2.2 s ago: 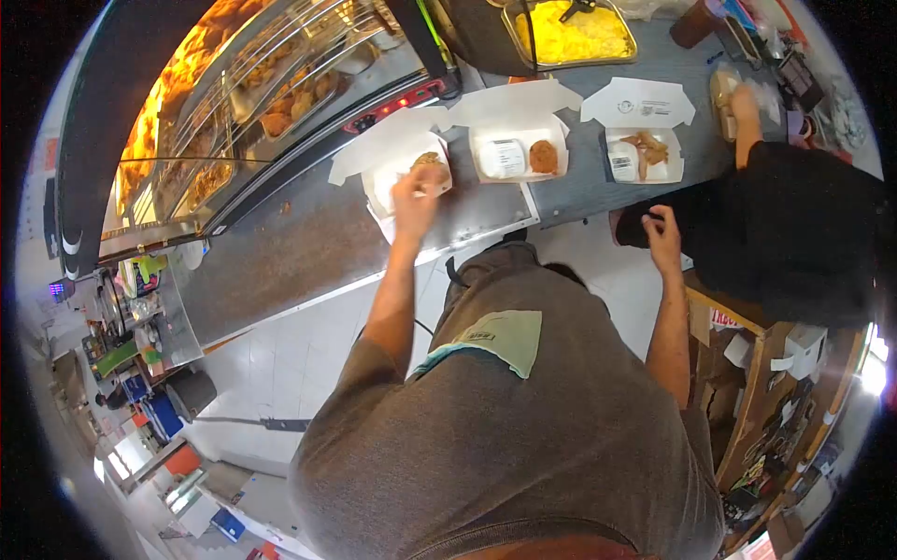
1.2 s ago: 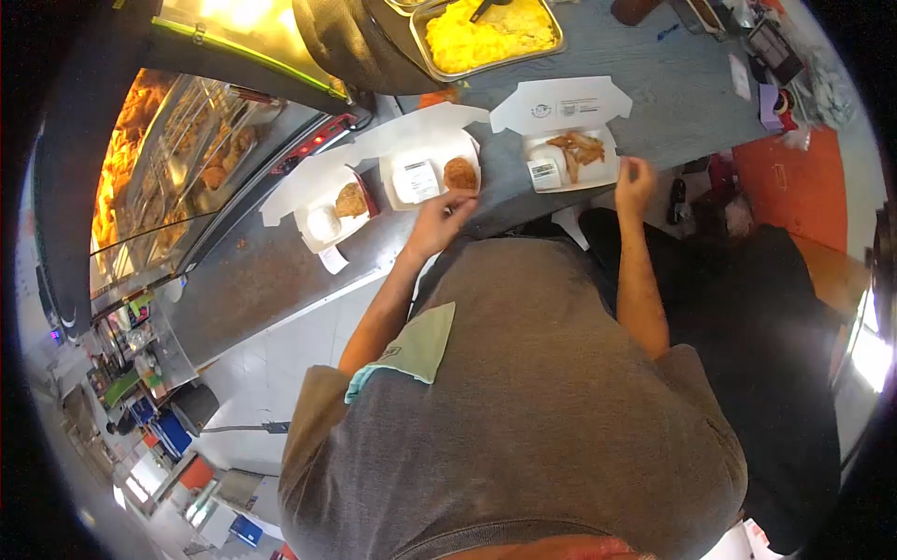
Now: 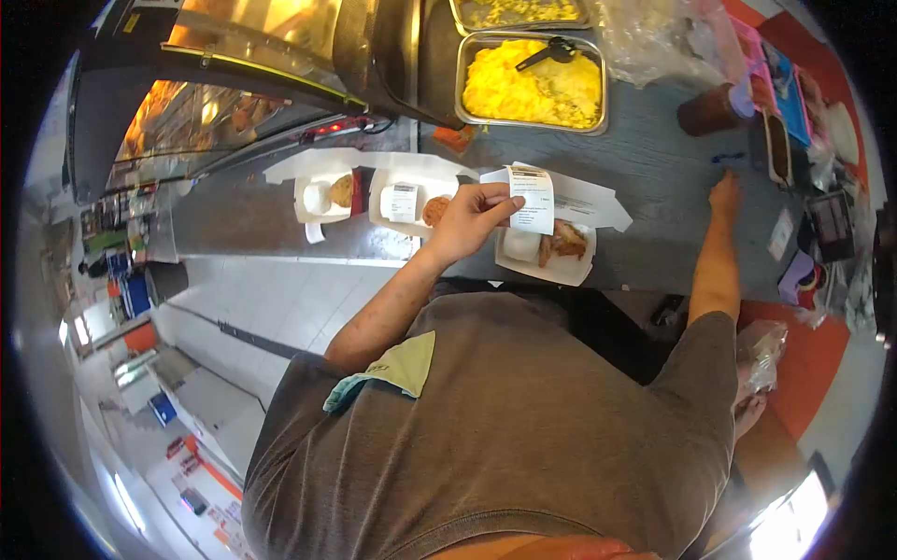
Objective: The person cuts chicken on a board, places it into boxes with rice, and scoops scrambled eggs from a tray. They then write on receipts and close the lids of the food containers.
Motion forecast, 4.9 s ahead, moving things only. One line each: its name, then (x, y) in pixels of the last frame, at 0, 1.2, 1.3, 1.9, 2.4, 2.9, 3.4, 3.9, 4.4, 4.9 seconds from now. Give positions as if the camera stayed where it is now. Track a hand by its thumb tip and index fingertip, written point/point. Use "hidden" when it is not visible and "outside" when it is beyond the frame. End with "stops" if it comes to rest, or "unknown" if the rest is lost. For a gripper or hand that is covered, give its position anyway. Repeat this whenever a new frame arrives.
white paper receipt: (531, 199) (537, 201) (555, 188) (547, 209) (540, 211) (530, 237) (549, 193) (532, 140) (551, 140) (547, 136)
black serving scoop: (549, 53) (549, 53) (549, 53) (549, 53) (549, 53) (549, 53) (531, 66) (528, 40) (534, 61) (557, 66)
clear packet of green seaweed: hidden hidden hidden hidden hidden (670, 203) (599, 182) stops
left hand: (520, 203)/(529, 197) (555, 207)/(544, 214) (578, 195)/(564, 202) (568, 204)/(561, 209) (563, 206)/(554, 208) (534, 237)/(541, 221) (535, 181)/(541, 177) (529, 129)/(529, 130) (532, 120)/(542, 117) (527, 123)/(540, 122)
right hand: (719, 179)/(724, 168) (726, 165)/(728, 164) (754, 143)/(757, 141) (711, 58)/(709, 50) (783, 82)/(786, 94) (696, 170)/(689, 145) (538, 48)/(533, 45) (532, 47)/(528, 42) (528, 65)/(531, 59) (543, 64)/(545, 66)

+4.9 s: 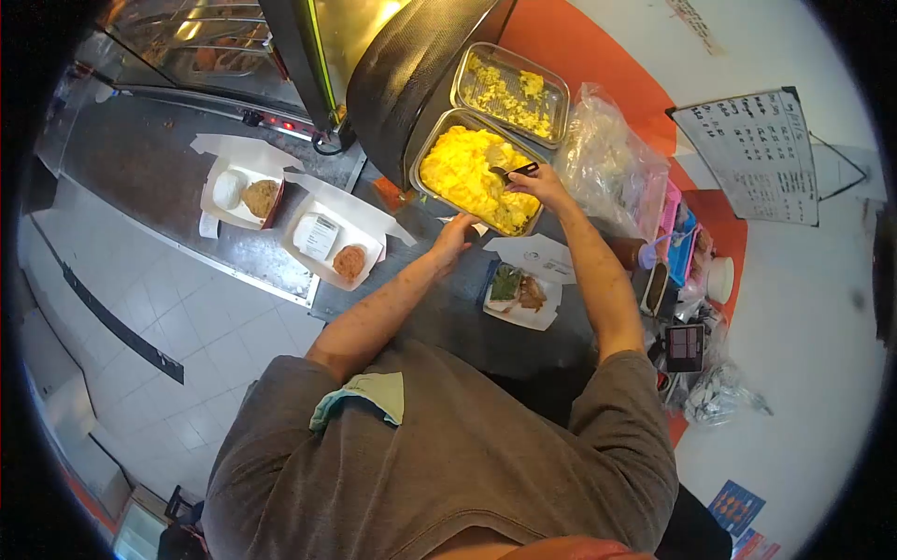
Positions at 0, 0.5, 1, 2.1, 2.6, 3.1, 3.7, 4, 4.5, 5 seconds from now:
white paper receipt: (474, 227) (449, 289) (416, 309) (432, 294) (431, 295) (431, 293) (432, 293) (431, 293) (429, 302) (429, 302)
blue pen: (599, 288) (599, 288) (599, 288) (592, 325) (472, 334) (434, 338) (437, 337) (454, 297) (437, 299) (437, 299)
black serving scoop: (513, 172) (566, 224) (563, 269) (501, 197) stops
portion of scrambled egg: hidden (556, 211) (526, 284) (526, 284) (526, 284) (526, 284) (526, 284) (526, 284) (526, 284) hidden
left hand: (472, 216)/(480, 218) (449, 290)/(455, 276) (416, 318)/(423, 299) (425, 316)/(434, 290) (424, 317)/(432, 289) (422, 317)/(431, 290) (424, 317)/(432, 290) (424, 318)/(431, 284) (426, 320)/(426, 280) (513, 299)/(508, 266)
right hand: (512, 173)/(510, 172) (578, 242)/(571, 241) (545, 291)/(554, 281) (602, 324)/(601, 306) (470, 318)/(469, 331) (433, 314)/(431, 322) (439, 312)/(435, 323) (439, 296)/(442, 306) (581, 255)/(588, 247) (541, 315)/(546, 318)

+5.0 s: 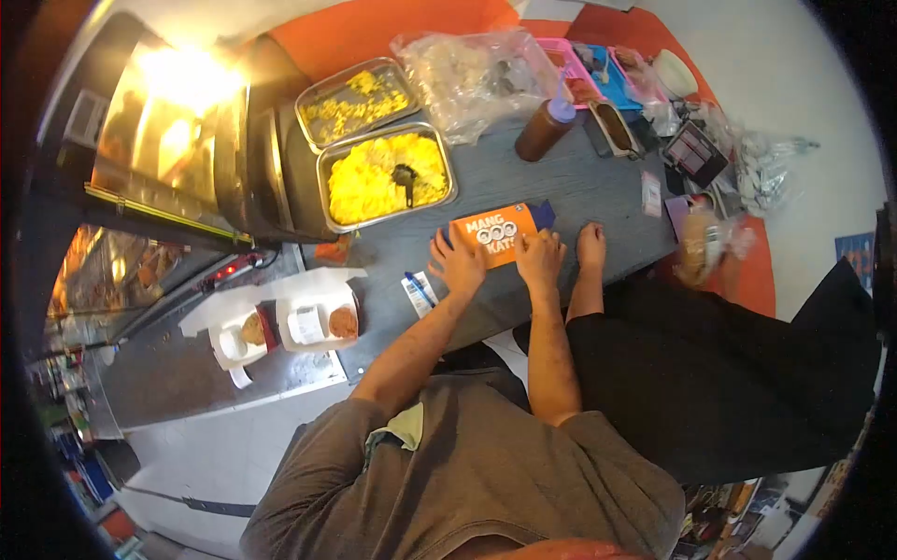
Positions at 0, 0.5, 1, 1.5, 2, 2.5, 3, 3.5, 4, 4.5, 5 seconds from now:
orange Mang Katsu food box: (496, 234) (479, 243) (480, 257) (480, 261) (479, 264) (482, 259) (494, 253) (579, 212) (587, 216) stops
white paper receipt: (421, 294) (421, 294) (421, 294) (421, 294) (421, 294) (421, 294) (421, 294) (430, 306) (435, 262) (414, 290) (529, 236)
blue pen: (421, 291) (421, 291) (421, 291) (421, 291) (421, 291) (421, 291) (421, 291) (421, 291) (421, 291) (427, 254) hidden
left hand: (479, 246)/(451, 225) (461, 243)/(450, 234) (450, 243)/(450, 249) (454, 247)/(453, 249) (467, 274)/(476, 234) (462, 284)/(499, 259) (486, 284)/(502, 264) (444, 295)/(435, 267) (453, 263)/(455, 243) (436, 268)/(422, 251) (548, 219)/(540, 194)
right hand: (516, 238)/(527, 237) (519, 233)/(521, 234) (532, 237)/(527, 239) (532, 249)/(530, 251) (527, 259)/(534, 239) (510, 284)/(509, 266) (499, 292)/(511, 263) (589, 213)/(603, 206) (686, 232)/(699, 242) (678, 217)/(674, 223) (667, 243)/(670, 244)

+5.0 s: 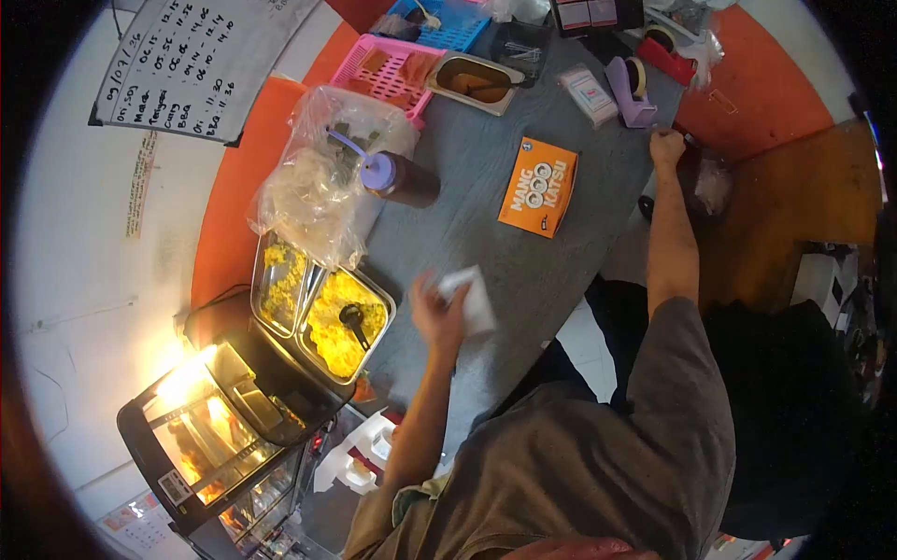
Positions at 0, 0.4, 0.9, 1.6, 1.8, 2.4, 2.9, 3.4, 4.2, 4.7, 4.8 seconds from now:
orange Mang Katsu food box: (538, 188) (538, 188) (537, 184) (534, 182) (538, 179) (539, 179) (540, 180) (537, 175) (554, 164) stops
white paper receipt: (469, 301) (545, 202) (543, 192) (543, 190) (551, 188) (547, 192) (537, 187) (534, 178) (553, 156) stops
white paper receipt: (384, 448) (384, 448) (384, 448) (384, 448) (384, 448) (384, 448) (384, 448) (384, 448) (384, 448) (384, 459) (413, 454)
blue pen: hidden hidden hidden hidden (450, 332) (450, 332) (450, 332) (450, 332) (467, 354) (479, 369) (492, 380)
left hand: (463, 289)/(434, 275) (547, 194)/(532, 174) (556, 219)/(535, 185) (558, 214)/(533, 183) (559, 209)/(536, 183) (553, 210)/(539, 186) (539, 198)/(523, 176) (529, 246)/(511, 223) (390, 474)/(377, 473) (388, 476)/(377, 470) (407, 471)/(398, 467)
right hand: (654, 131)/(657, 128) (624, 186)/(617, 191) (566, 192)/(566, 200) (590, 185)/(595, 184) (659, 135)/(662, 132) (649, 115)/(648, 114) (529, 146)/(532, 152) (521, 198)/(525, 158) (437, 374)/(424, 367) (457, 394)/(458, 387) (470, 400)/(467, 393)

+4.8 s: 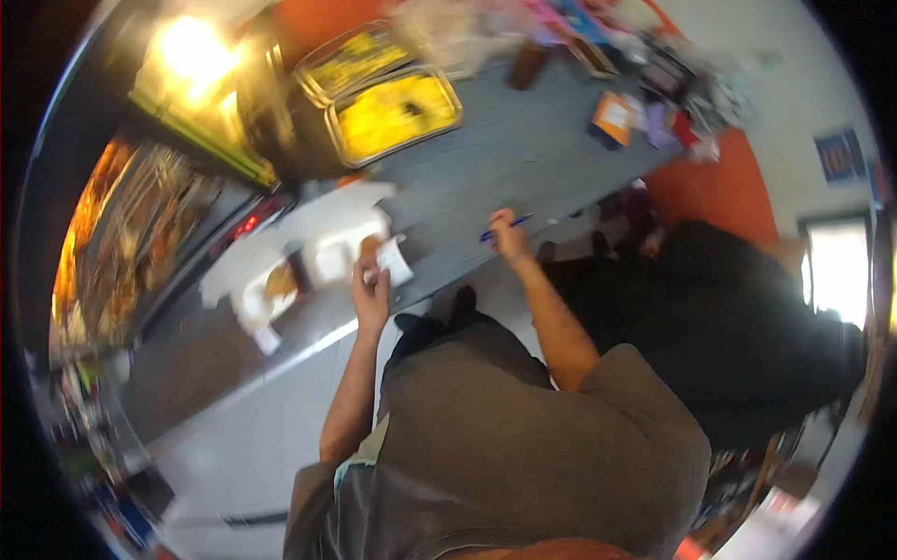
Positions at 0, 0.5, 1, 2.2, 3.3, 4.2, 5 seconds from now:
white paper receipt: (394, 262) (465, 226) (493, 330) hidden hidden (683, 348) (531, 431)
blue pen: (505, 228) (533, 278) (526, 399) hidden hidden (695, 381) hidden
left hand: (385, 271)/(377, 260) (472, 237)/(463, 217) (507, 334)/(511, 330) (664, 389)/(655, 386) (687, 380)/(686, 376) (696, 357)/(697, 351) (531, 427)/(518, 425)
right hand: (493, 223)/(493, 216) (548, 284)/(533, 279) (535, 403)/(530, 404) (605, 465)/(599, 463) (700, 368)/(700, 366) (698, 376)/(694, 377) (643, 474)/(637, 476)

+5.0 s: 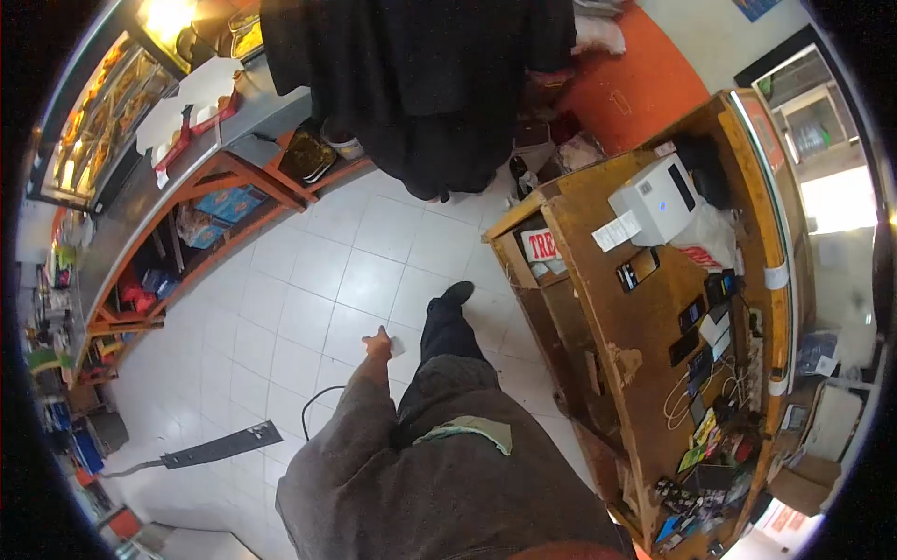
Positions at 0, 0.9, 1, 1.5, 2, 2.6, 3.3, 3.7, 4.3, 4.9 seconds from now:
white paper receipt: (394, 346) (568, 254) (575, 253) (573, 256) (581, 253) (585, 247) (595, 234) (592, 237) (598, 231) (594, 236)
blue pen: hidden (628, 340) (626, 340) (626, 339) (625, 339) (622, 339) (621, 340) (624, 340) (620, 232) (621, 231)
left hand: (386, 332)/(373, 329) (587, 240)/(587, 227) (590, 239)/(590, 227) (590, 244)/(586, 238) (599, 243)/(595, 241) (604, 238)/(602, 233) (616, 222)/(614, 219) (611, 226)/(609, 224) (616, 221)/(619, 219) (610, 227)/(616, 223)
right hand: (556, 438)/(548, 442) (631, 330)/(641, 334) (630, 331)/(640, 334) (630, 332)/(639, 334) (630, 333)/(640, 334) (629, 334)/(638, 335) (627, 335)/(638, 334) (631, 335)/(639, 334) (621, 236)/(633, 221) (621, 234)/(630, 224)

